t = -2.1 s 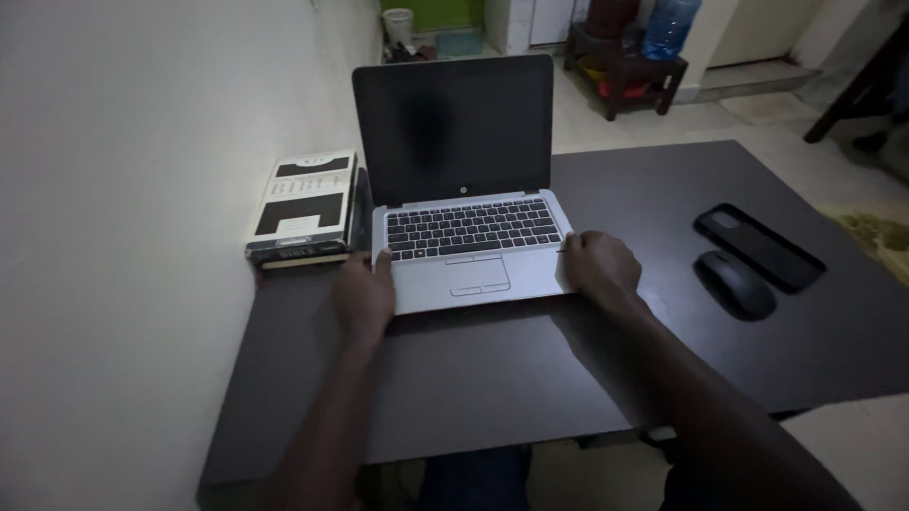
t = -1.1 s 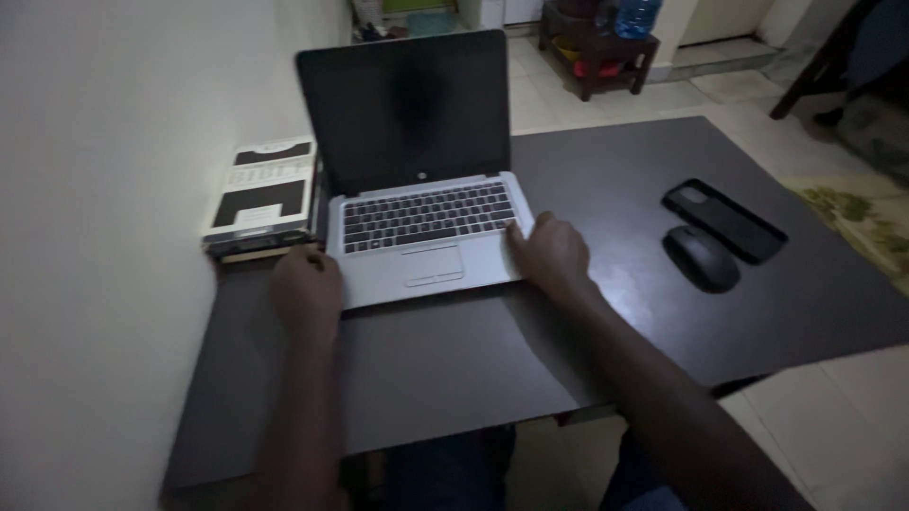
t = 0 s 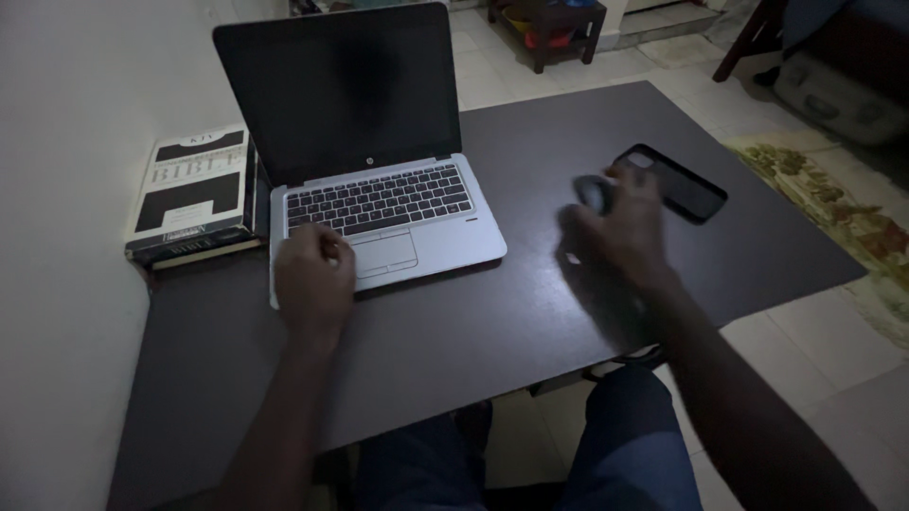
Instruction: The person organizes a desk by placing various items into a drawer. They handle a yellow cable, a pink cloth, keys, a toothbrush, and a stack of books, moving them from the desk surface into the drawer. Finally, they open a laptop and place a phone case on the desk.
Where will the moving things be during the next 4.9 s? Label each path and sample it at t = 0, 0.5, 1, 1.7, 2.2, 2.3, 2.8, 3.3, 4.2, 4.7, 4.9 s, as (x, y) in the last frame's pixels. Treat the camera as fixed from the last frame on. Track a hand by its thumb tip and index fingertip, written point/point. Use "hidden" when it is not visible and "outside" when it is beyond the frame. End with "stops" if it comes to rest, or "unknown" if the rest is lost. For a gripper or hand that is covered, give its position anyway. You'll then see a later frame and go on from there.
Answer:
silver HP laptop: (369, 168) (369, 168) (367, 164) (389, 162) (377, 156) stops
black wireless mouse: (602, 200) (518, 200) (518, 198) (537, 193) (529, 193) stops
black phone case: (673, 183) (673, 183) (673, 183) (673, 183) (637, 169) (629, 171) (602, 149) (400, 217) (317, 265) (275, 259) (265, 264)
left hand: (341, 247)/(335, 246) (321, 253)/(260, 251) (294, 220)/(270, 244) (300, 229)/(292, 235) (294, 236)/(284, 235) (296, 237)/(282, 237) (303, 216)/(297, 205) (378, 213)/(365, 206) (279, 268)/(266, 269) (245, 282)/(246, 274) (240, 289)/(248, 280)
right hand: (577, 212)/(610, 173) (502, 216)/(531, 173) (501, 209)/(533, 174) (526, 209)/(559, 178) (610, 187)/(639, 165) (609, 189)/(636, 171) (567, 165)/(614, 118) (383, 198)/(423, 154) (346, 252)/(343, 242) (292, 255)/(305, 265) (300, 264)/(302, 272)

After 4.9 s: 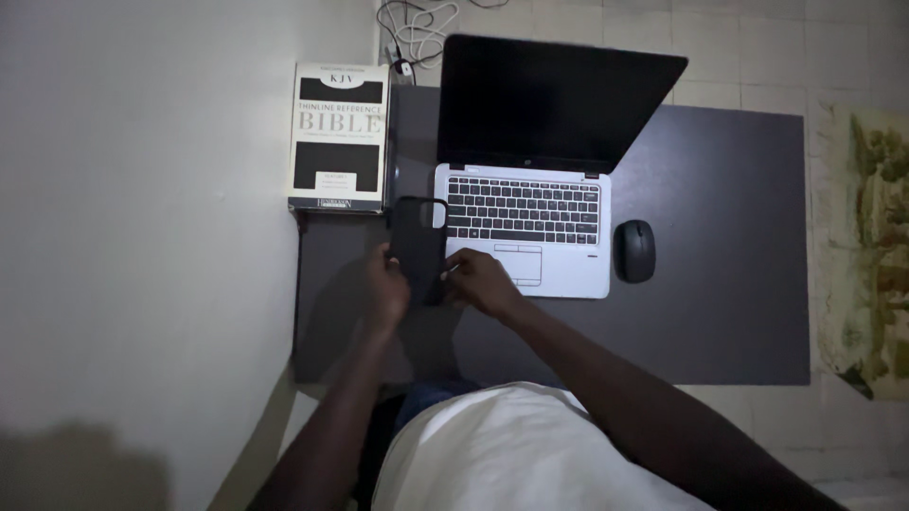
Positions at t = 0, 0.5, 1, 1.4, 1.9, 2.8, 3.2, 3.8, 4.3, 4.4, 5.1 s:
black wireless mouse: (635, 251) (635, 251) (635, 251) (635, 251) (635, 251) (635, 251) (635, 251) (637, 234) (629, 290) (632, 294) (608, 324)
black phone case: (418, 251) (422, 266) (453, 268) (530, 264) (350, 277) (330, 151) (320, 150) (337, 164) stops
left hand: (394, 258)/(397, 248) (399, 275)/(399, 265) (440, 272)/(431, 266) (510, 279)/(494, 264) (327, 280)/(324, 281) (361, 164)/(290, 142) (351, 162)/(299, 144) (540, 286)/(524, 262) (610, 290)/(600, 289) (611, 291)/(603, 283) (621, 314)/(591, 315)
right hand: (450, 276)/(446, 271) (451, 286)/(450, 278) (484, 287)/(485, 274) (545, 288)/(543, 278) (518, 309)/(513, 303) (465, 295)/(456, 288) (525, 305)/(519, 300) (616, 255)/(656, 215) (639, 321)/(649, 288) (642, 324)/(644, 290) (637, 335)/(619, 317)

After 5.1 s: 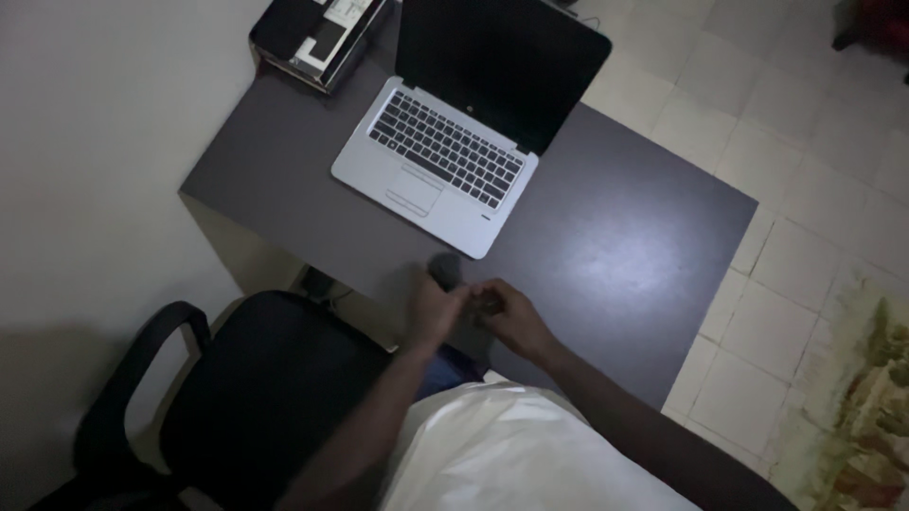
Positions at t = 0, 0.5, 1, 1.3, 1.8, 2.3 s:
black wireless mouse: (446, 274) (534, 253) (550, 227) (551, 230) (554, 239) (554, 239)
left hand: (472, 285)/(451, 278) (541, 275)/(526, 269) (467, 303)/(477, 284) (455, 312)/(475, 293) (463, 311)/(478, 294) (497, 348)/(489, 306)
right hand: (482, 318)/(476, 296) (514, 280)/(551, 258) (529, 240)/(580, 244) (532, 246)/(592, 241) (540, 311)/(579, 280) (568, 371)/(588, 334)

